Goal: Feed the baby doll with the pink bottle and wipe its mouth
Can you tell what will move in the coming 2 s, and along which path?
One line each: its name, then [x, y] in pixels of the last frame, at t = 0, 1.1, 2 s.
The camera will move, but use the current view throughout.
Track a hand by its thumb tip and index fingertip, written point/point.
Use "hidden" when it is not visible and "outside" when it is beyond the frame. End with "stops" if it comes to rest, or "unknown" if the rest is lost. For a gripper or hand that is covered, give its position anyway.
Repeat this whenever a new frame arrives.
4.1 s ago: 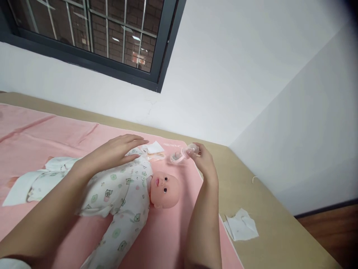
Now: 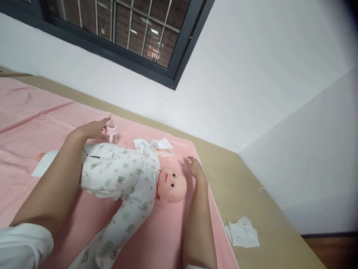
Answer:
right hand: [186, 157]/[187, 157] [179, 153]/[175, 156] [176, 161]/[178, 152]

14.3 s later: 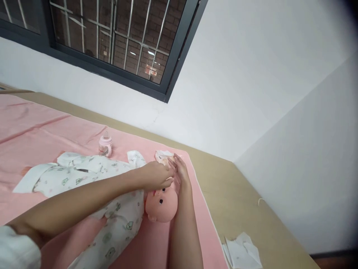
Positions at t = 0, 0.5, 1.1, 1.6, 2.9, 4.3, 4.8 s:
white tissue: hidden hidden [162, 168] [151, 180] [145, 196] [151, 185] [149, 197]
left hand: [170, 179]/[166, 182] [160, 178]/[165, 176] [152, 166]/[158, 150] [150, 181]/[152, 177] [145, 187]/[141, 188] [143, 177]/[150, 181] [142, 186]/[144, 192]
right hand: [174, 156]/[172, 154] [173, 156]/[172, 155] [174, 153]/[166, 159] [176, 158]/[165, 167] [165, 167]/[161, 167] stops

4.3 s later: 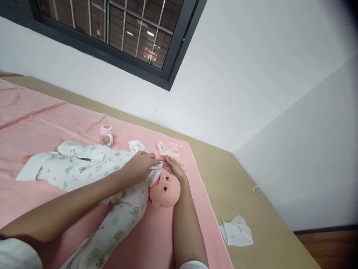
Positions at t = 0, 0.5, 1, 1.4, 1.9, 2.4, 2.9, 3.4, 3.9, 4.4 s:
white tissue: [155, 174] [155, 185] [155, 183] [154, 179] [152, 186] [152, 189] [152, 186] [153, 178] [156, 175] [157, 175]
left hand: [147, 166]/[154, 170] [147, 175]/[149, 181] [147, 172]/[151, 178] [149, 169]/[149, 174] [149, 179]/[147, 180] [150, 178]/[147, 182] [151, 177]/[148, 180] [151, 172]/[149, 175] [152, 171]/[154, 175] [153, 171]/[153, 175]

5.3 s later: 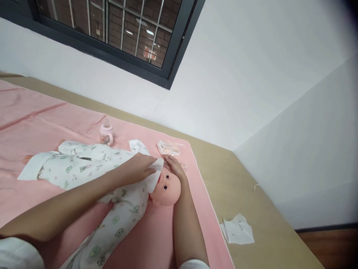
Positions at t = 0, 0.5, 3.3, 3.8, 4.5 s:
clear bottle cap: [184, 165] hidden [182, 153] [185, 163] [183, 163]
white tissue: [155, 173] [154, 163] [171, 146] stops
left hand: [153, 167]/[148, 171] [152, 160]/[152, 164] [105, 138]/[108, 126] [107, 139]/[107, 128] unknown
right hand: [165, 156]/[163, 156] [171, 154]/[169, 151] [182, 148]/[180, 143] [185, 159]/[185, 156] [184, 163]/[186, 158]

